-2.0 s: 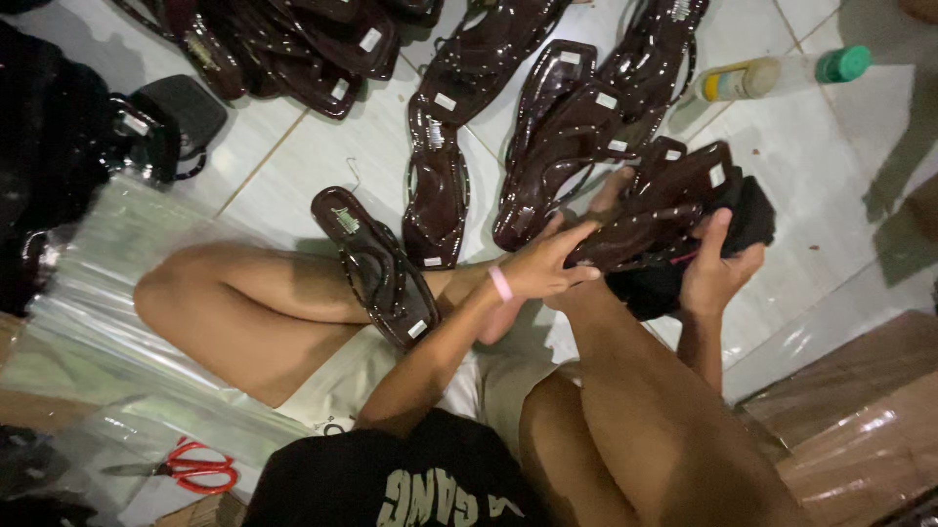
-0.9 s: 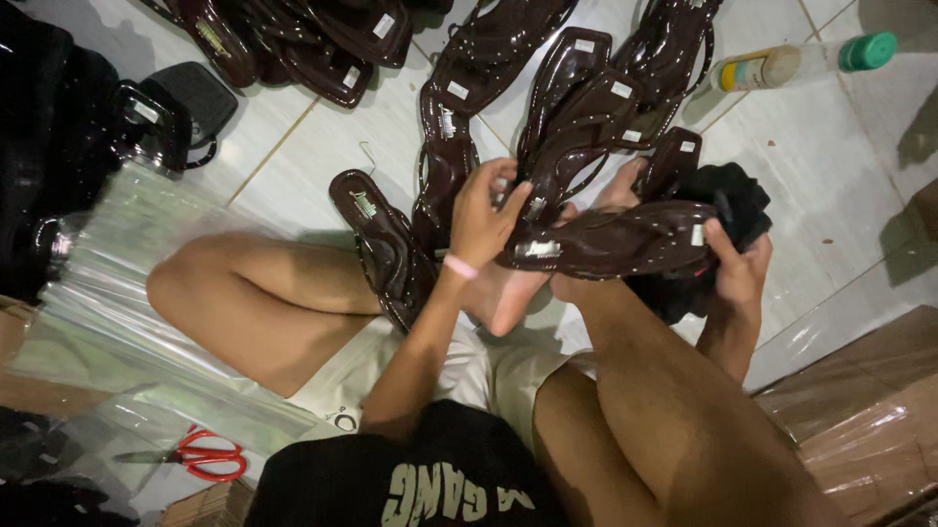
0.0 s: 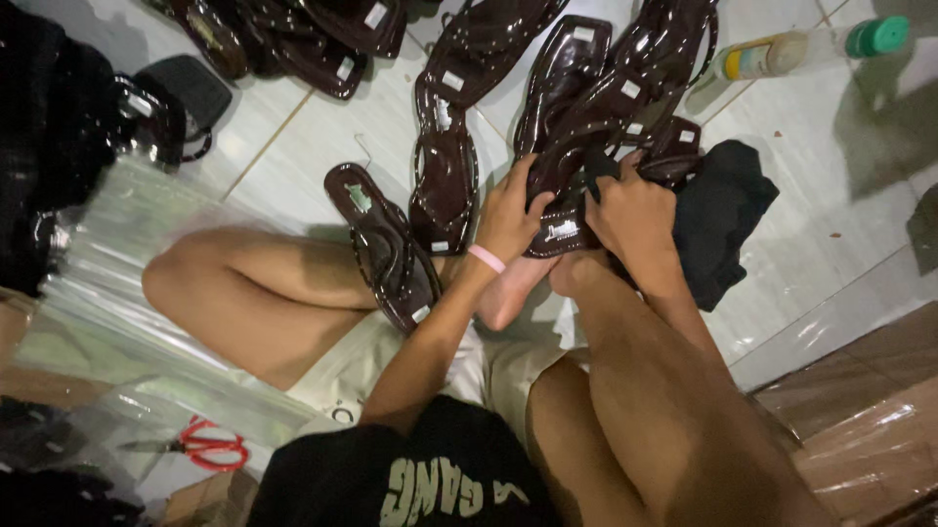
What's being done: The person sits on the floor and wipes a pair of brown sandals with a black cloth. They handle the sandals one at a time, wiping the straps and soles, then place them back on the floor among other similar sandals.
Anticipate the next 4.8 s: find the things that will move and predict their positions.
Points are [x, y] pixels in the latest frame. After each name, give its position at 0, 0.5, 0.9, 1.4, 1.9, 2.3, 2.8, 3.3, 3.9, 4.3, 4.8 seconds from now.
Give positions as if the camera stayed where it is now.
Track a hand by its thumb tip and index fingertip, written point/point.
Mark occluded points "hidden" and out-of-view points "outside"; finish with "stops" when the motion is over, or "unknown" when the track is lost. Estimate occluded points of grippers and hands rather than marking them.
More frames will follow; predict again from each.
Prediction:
black cloth: [718, 217] [721, 212] [715, 209] [713, 202] [710, 204] [711, 206] [698, 248] [699, 262] [748, 285] [687, 269] [725, 361]
glossy brown sandal: [594, 222] [594, 222] [594, 222] [594, 222] [594, 222] [594, 222] [637, 208] [681, 165] [519, 152] [567, 154] [534, 127]
glossy brown sandal: [589, 135] [589, 139] [586, 140] [584, 139] [584, 144] [584, 140] [559, 140] [690, 60] [471, 61] [588, 124] [537, 47]
left hand: [549, 193]/[533, 151] [550, 197]/[535, 153] [547, 197]/[531, 154] [547, 197]/[533, 155] [546, 197]/[534, 160] [542, 194]/[530, 160] [539, 196]/[520, 155] [642, 179]/[623, 138] [503, 125]/[477, 88] [545, 212]/[524, 172] [513, 87]/[498, 56]
right hand: [587, 195]/[602, 188] [586, 210]/[597, 201] [593, 209]/[600, 199] [592, 220]/[602, 212] [592, 217]/[602, 207] [629, 184]/[649, 183] [685, 188]/[718, 193] [721, 175]/[715, 179] [715, 172]/[704, 161] [651, 152]/[649, 155] [655, 167]/[654, 168]

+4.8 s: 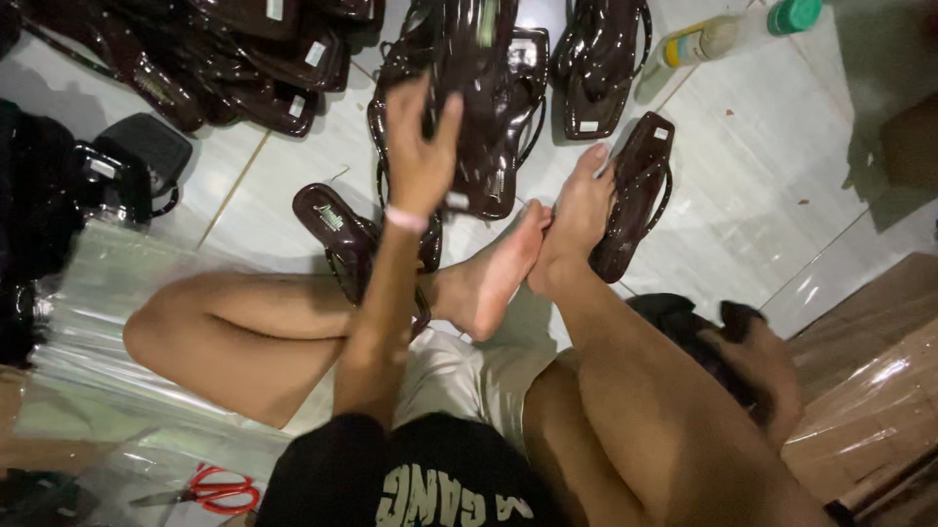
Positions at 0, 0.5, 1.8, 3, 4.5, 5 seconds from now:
black cloth: [696, 337] [681, 301] [658, 271] [660, 194] [673, 178] [674, 173]
glossy brown sandal: [476, 139] [515, 77] [505, 88] stops
glossy brown sandal: [472, 66] [523, 43] [506, 50] hidden hidden hidden
glossy brown sandal: [352, 249] [352, 249] [352, 249] [341, 283] [524, 154] [530, 158]
glossy brown sandal: [520, 102] [520, 102] [468, 199] stops
left hand: [455, 105]/[437, 79] [492, 62]/[470, 37] [480, 259]/[433, 216] [341, 285]/[318, 240] [546, 227]/[521, 187] [548, 225]/[519, 185]
right hand: [599, 161]/[602, 163] [665, 264]/[673, 268] [576, 156]/[592, 164] [574, 163]/[595, 172] [513, 192]/[603, 169] [575, 231]/[595, 222]

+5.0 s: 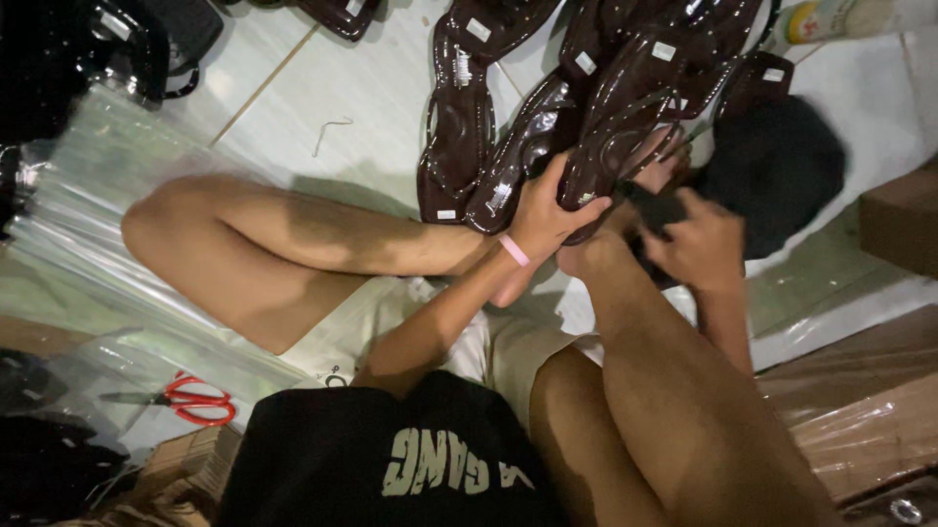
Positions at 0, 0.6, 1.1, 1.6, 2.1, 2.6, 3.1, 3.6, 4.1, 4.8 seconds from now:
black cloth: [765, 176] [727, 178] [731, 172] [731, 176] [728, 170] [738, 182] [735, 185] [820, 293] [815, 235] [738, 266]
glossy brown sandal: [623, 129] [623, 126] [626, 128] [622, 127] [629, 128] [631, 132] [632, 141] [629, 144] [590, 110] [574, 102]
glossy brown sandal: [750, 91] [750, 91] [750, 91] [750, 91] [750, 91] [750, 91] [750, 91] [750, 91] [750, 91] [831, 188]
left hand: [606, 203]/[586, 150] [603, 205]/[585, 150] [606, 207]/[585, 148] [604, 208]/[586, 152] [605, 212]/[588, 157] [607, 214]/[591, 159] [610, 212]/[591, 158] [591, 184]/[591, 158] [584, 201]/[580, 132] [610, 178]/[578, 92]
right hand: [630, 213]/[655, 209] [614, 201]/[627, 204] [628, 189]/[646, 188] [623, 209]/[633, 197] [633, 223]/[637, 211] [643, 207]/[661, 206] [636, 207]/[657, 206] [676, 148]/[710, 141] [772, 172]/[792, 174] [694, 145]/[681, 146]

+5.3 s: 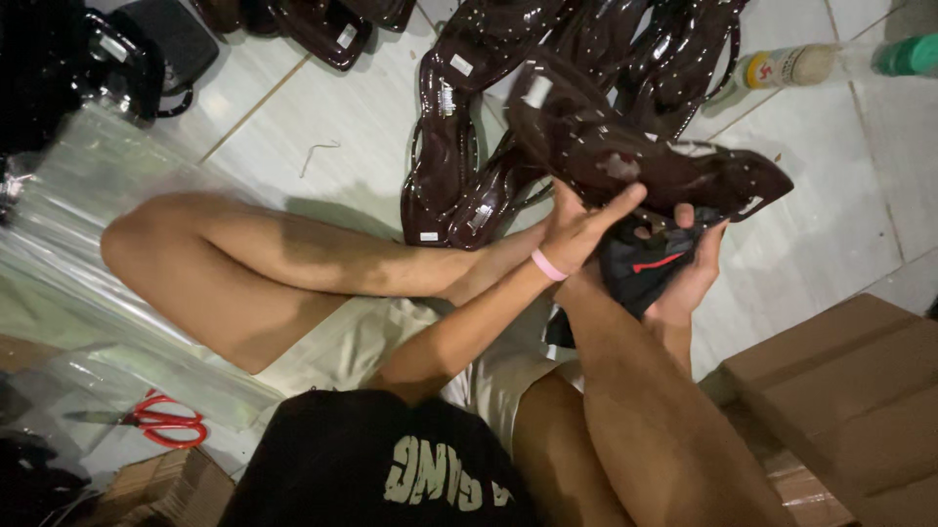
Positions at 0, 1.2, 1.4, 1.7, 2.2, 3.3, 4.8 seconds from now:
black cloth: [642, 263] [673, 227] [672, 226] [674, 228] [642, 234] [722, 252] [741, 193]
glossy brown sandal: [594, 146] [615, 47] outside hidden hidden hidden hidden
glossy brown sandal: [703, 179] [593, 120] [632, 57] [572, 54] stops
left hand: [635, 188]/[605, 140] [606, 95]/[559, 16] outside [479, 2]/outside [156, 39]/[98, 17] [474, 295]/[471, 241] [363, 133]/[344, 118]
right hand: [726, 219]/[685, 227] [666, 216]/[659, 197] [658, 212]/[658, 192] [614, 211]/[615, 197] [589, 220]/[595, 213] [642, 203]/[643, 194] [654, 177]/[660, 183]

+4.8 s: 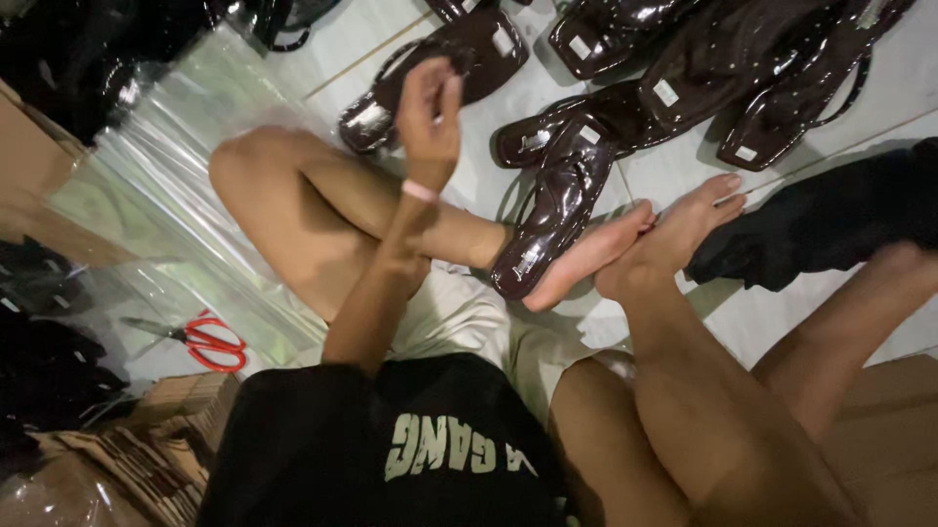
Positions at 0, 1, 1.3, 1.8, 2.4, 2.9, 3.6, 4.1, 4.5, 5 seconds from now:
black cloth: [821, 220] [808, 201] [811, 193] [729, 183] [727, 184] [732, 188] [725, 179] [726, 199] [693, 197] [709, 203]
glossy brown sandal: [435, 81] [435, 81] [435, 81] [435, 81] [435, 81] [435, 81] [435, 81] [435, 81] [435, 81] [460, 60]
glossy brown sandal: [554, 208] [562, 180] [572, 194] [581, 188] [581, 190] [586, 189] [580, 187] [559, 216] [538, 241] [554, 196]
left hand: [460, 82]/[445, 63] [573, 229]/[544, 182] [588, 246]/[563, 201] [598, 251]/[568, 199] [597, 255]/[568, 201] [598, 256]/[568, 202] [593, 254]/[564, 203] [526, 269]/[533, 210] [518, 202]/[537, 169] [437, 117]/[413, 93]
right hand: [739, 185]/[733, 198] [724, 176]/[719, 184] [679, 193]/[693, 180] [610, 217]/[617, 202] [631, 261]/[622, 236] [633, 251]/[626, 224] [611, 214]/[613, 196] [633, 236]/[640, 208] [586, 265]/[604, 247] [604, 243]/[599, 231]

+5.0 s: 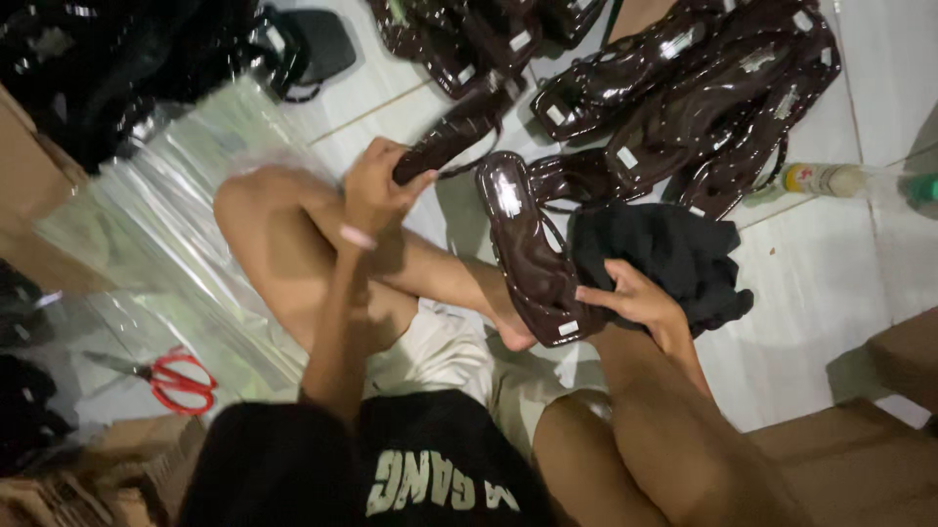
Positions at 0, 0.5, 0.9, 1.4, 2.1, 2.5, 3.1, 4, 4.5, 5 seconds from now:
black cloth: [667, 261] [675, 268] [723, 270] [694, 275] [691, 266] [691, 275] [693, 264] [673, 288] [669, 281] [767, 261]
glossy brown sandal: [569, 176] [569, 176] [569, 176] [569, 176] [548, 193] [520, 198] [422, 191] stops
glossy brown sandal: [457, 129] [567, 124] [739, 106] [815, 119] [774, 123] stops
glossy brown sandal: [533, 249] [571, 223] [687, 219] [757, 170] [719, 168] stops
left hand: [433, 174]/[413, 152] [525, 227]/[540, 192] [654, 236]/[641, 180] [638, 225]/[637, 178] [492, 244]/[485, 192] [482, 243]/[474, 196] [405, 189]/[419, 145] outside [461, 87]/[442, 70] [466, 195]/[467, 208]
right hand: [578, 293]/[573, 283] [585, 283]/[574, 273] [695, 280]/[700, 252] [732, 213]/[744, 197] [726, 234]/[739, 224] [729, 237]/[737, 232] [727, 231]/[735, 222] [667, 284]/[677, 273] [649, 280]/[650, 267] [869, 234]/outside

